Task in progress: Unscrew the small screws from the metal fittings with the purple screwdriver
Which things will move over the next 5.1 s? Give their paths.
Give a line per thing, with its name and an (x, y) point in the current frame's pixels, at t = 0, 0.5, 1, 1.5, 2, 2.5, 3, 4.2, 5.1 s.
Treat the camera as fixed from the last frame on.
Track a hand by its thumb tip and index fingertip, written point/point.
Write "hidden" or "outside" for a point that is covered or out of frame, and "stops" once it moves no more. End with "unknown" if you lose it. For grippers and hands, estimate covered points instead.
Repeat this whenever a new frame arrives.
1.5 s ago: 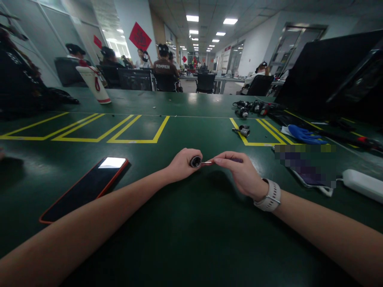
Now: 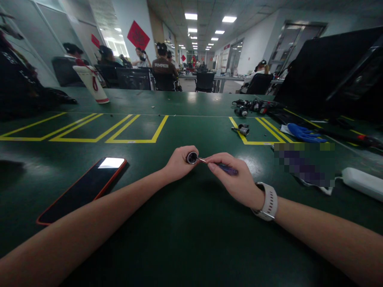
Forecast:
purple screwdriver: (219, 166) (216, 170) (216, 170) (218, 168) (219, 161) (221, 159) (215, 169) (215, 171) (213, 160)
cylindrical metal fitting: (192, 158) (190, 155) (190, 157) (191, 157) (191, 158) (190, 156) (189, 156) (185, 153) (199, 163)
left hand: (202, 161)/(196, 161) (204, 161)/(196, 159) (203, 161)/(196, 160) (201, 160)/(196, 160) (202, 163)/(197, 162) (202, 161)/(196, 161) (203, 161)/(196, 161) (202, 158)/(195, 158) (206, 177)/(215, 150)
right hand: (211, 166)/(204, 162) (208, 172)/(200, 165) (208, 172)/(201, 165) (210, 168)/(202, 164) (212, 161)/(207, 158) (215, 157)/(211, 157) (208, 171)/(200, 164) (208, 171)/(199, 168) (203, 175)/(201, 166)

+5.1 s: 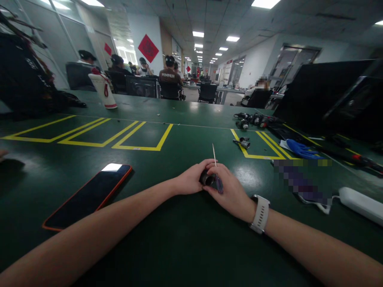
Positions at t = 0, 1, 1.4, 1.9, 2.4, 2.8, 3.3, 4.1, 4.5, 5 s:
purple screwdriver: (217, 173) (262, 146) (245, 150) (221, 156) (217, 171) (221, 188) (218, 193) (221, 191) (223, 183) (224, 189)
cylindrical metal fitting: (207, 178) (257, 149) (256, 150) (252, 152) stops
cylindrical metal fitting: (244, 143) (244, 143) (239, 143) (214, 162) (201, 176) (190, 171) (193, 178) (196, 184) stops
left hand: (209, 188)/(219, 163) (211, 180)/(215, 161) (211, 182)/(215, 164) (207, 177)/(212, 158) (202, 182)/(208, 171) (203, 176)/(199, 169) (204, 182)/(197, 182) (204, 187)/(199, 187) stops
right hand: (207, 187)/(206, 179) (256, 151)/(259, 146) (240, 145)/(243, 142) (217, 164)/(216, 161) (209, 177)/(207, 171) (215, 187)/(209, 193) (210, 189)/(208, 201) (210, 185)/(215, 202) (216, 174)/(217, 190) (213, 181)/(217, 199)

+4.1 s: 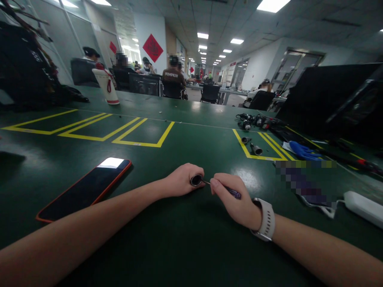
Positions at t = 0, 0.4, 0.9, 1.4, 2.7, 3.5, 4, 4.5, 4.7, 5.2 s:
purple screwdriver: (223, 187) (225, 180) (226, 186) (222, 193) (224, 185) (223, 180) (222, 183) (222, 181) (222, 181) (219, 184)
cylindrical metal fitting: (196, 180) (196, 180) (196, 179) (195, 178) (195, 176) (195, 176) (194, 174) (193, 172) (193, 173) (191, 169)
left hand: (205, 184)/(199, 185) (205, 187)/(201, 184) (206, 186)/(201, 184) (205, 184)/(199, 183) (204, 182)/(199, 181) (205, 183)/(199, 181) (205, 182)/(199, 179) (204, 179)/(198, 177) stops
right hand: (211, 181)/(216, 199) (217, 170)/(218, 187) (215, 177)/(218, 197) (212, 187)/(215, 204) (217, 176)/(217, 195) (217, 171)/(218, 187) (215, 173)/(215, 189) (217, 173)/(216, 188) (216, 174)/(213, 188) (211, 178)/(206, 189)

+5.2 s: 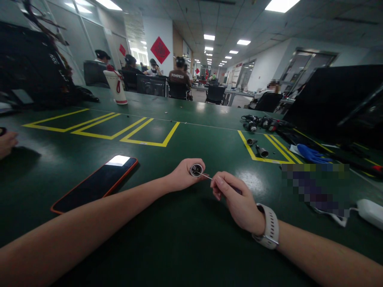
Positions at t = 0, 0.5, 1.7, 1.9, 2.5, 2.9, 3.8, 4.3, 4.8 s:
purple screwdriver: (224, 184) (224, 184) (218, 194) (215, 193) (217, 191) (215, 194) (216, 196) (221, 195) (220, 175)
cylindrical metal fitting: (196, 169) (195, 169) (195, 170) (193, 168) (193, 168) (192, 168) (190, 168) (192, 167) (207, 182)
left hand: (208, 179)/(202, 176) (208, 176)/(201, 175) (205, 172)/(199, 173) (204, 169)/(198, 171) (203, 169)/(198, 171) (204, 169)/(198, 170) (207, 173)/(200, 172) (208, 170)/(200, 170) (206, 188)/(217, 173)
right hand: (217, 178)/(212, 189) (216, 179)/(211, 189) (208, 190)/(208, 200) (205, 192)/(204, 200) (207, 191)/(206, 199) (206, 194)/(202, 200) (207, 196)/(204, 202) (211, 194)/(209, 202) (209, 187)/(213, 177)

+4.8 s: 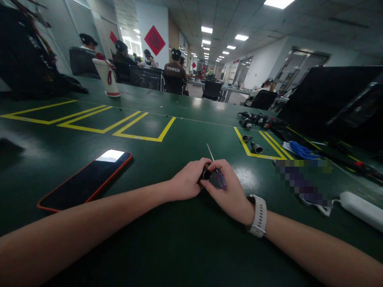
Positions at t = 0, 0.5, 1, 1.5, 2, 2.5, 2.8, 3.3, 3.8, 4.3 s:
purple screwdriver: (217, 170) (223, 158) (255, 144) (262, 145) (266, 144) (215, 160) (210, 154) (210, 158) stops
cylindrical metal fitting: (257, 148) (257, 148) (258, 148) (258, 148) (257, 146) (200, 165) (197, 159) (196, 157) (192, 152) (196, 157)
cylindrical metal fitting: (205, 175) (215, 159) (250, 147) (244, 148) stops
left hand: (202, 183)/(214, 168) (203, 175)/(211, 154) (205, 178)/(215, 164) (205, 178)/(215, 165) (206, 179)/(214, 165) (203, 173)/(212, 159) (198, 164)/(205, 152) (191, 162)/(203, 156) (190, 157)/(195, 148) (190, 161)/(201, 156)
right hand: (206, 181)/(209, 172) (219, 166)/(217, 163) (250, 149)/(249, 146) (258, 147)/(257, 145) (257, 143)/(263, 141) (203, 166)/(207, 161) (199, 159)/(203, 155) (204, 164)/(202, 157) (206, 155)/(204, 152) (205, 157)/(203, 154)

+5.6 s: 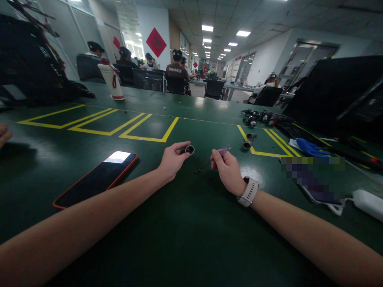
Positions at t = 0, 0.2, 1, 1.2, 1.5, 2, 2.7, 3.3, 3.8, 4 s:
purple screwdriver: (217, 157) (217, 154) (209, 159) (208, 160) (206, 162) (205, 163) (219, 161) (211, 168) (215, 158) (215, 156)
right hand: (212, 151)/(211, 160) (217, 148)/(211, 155) (203, 161)/(198, 159) (202, 163)/(197, 161) (201, 164)/(195, 163) (200, 167)/(195, 166) (210, 160)/(208, 169) (204, 167)/(206, 176) (214, 149)/(212, 159) (211, 154)/(208, 159)

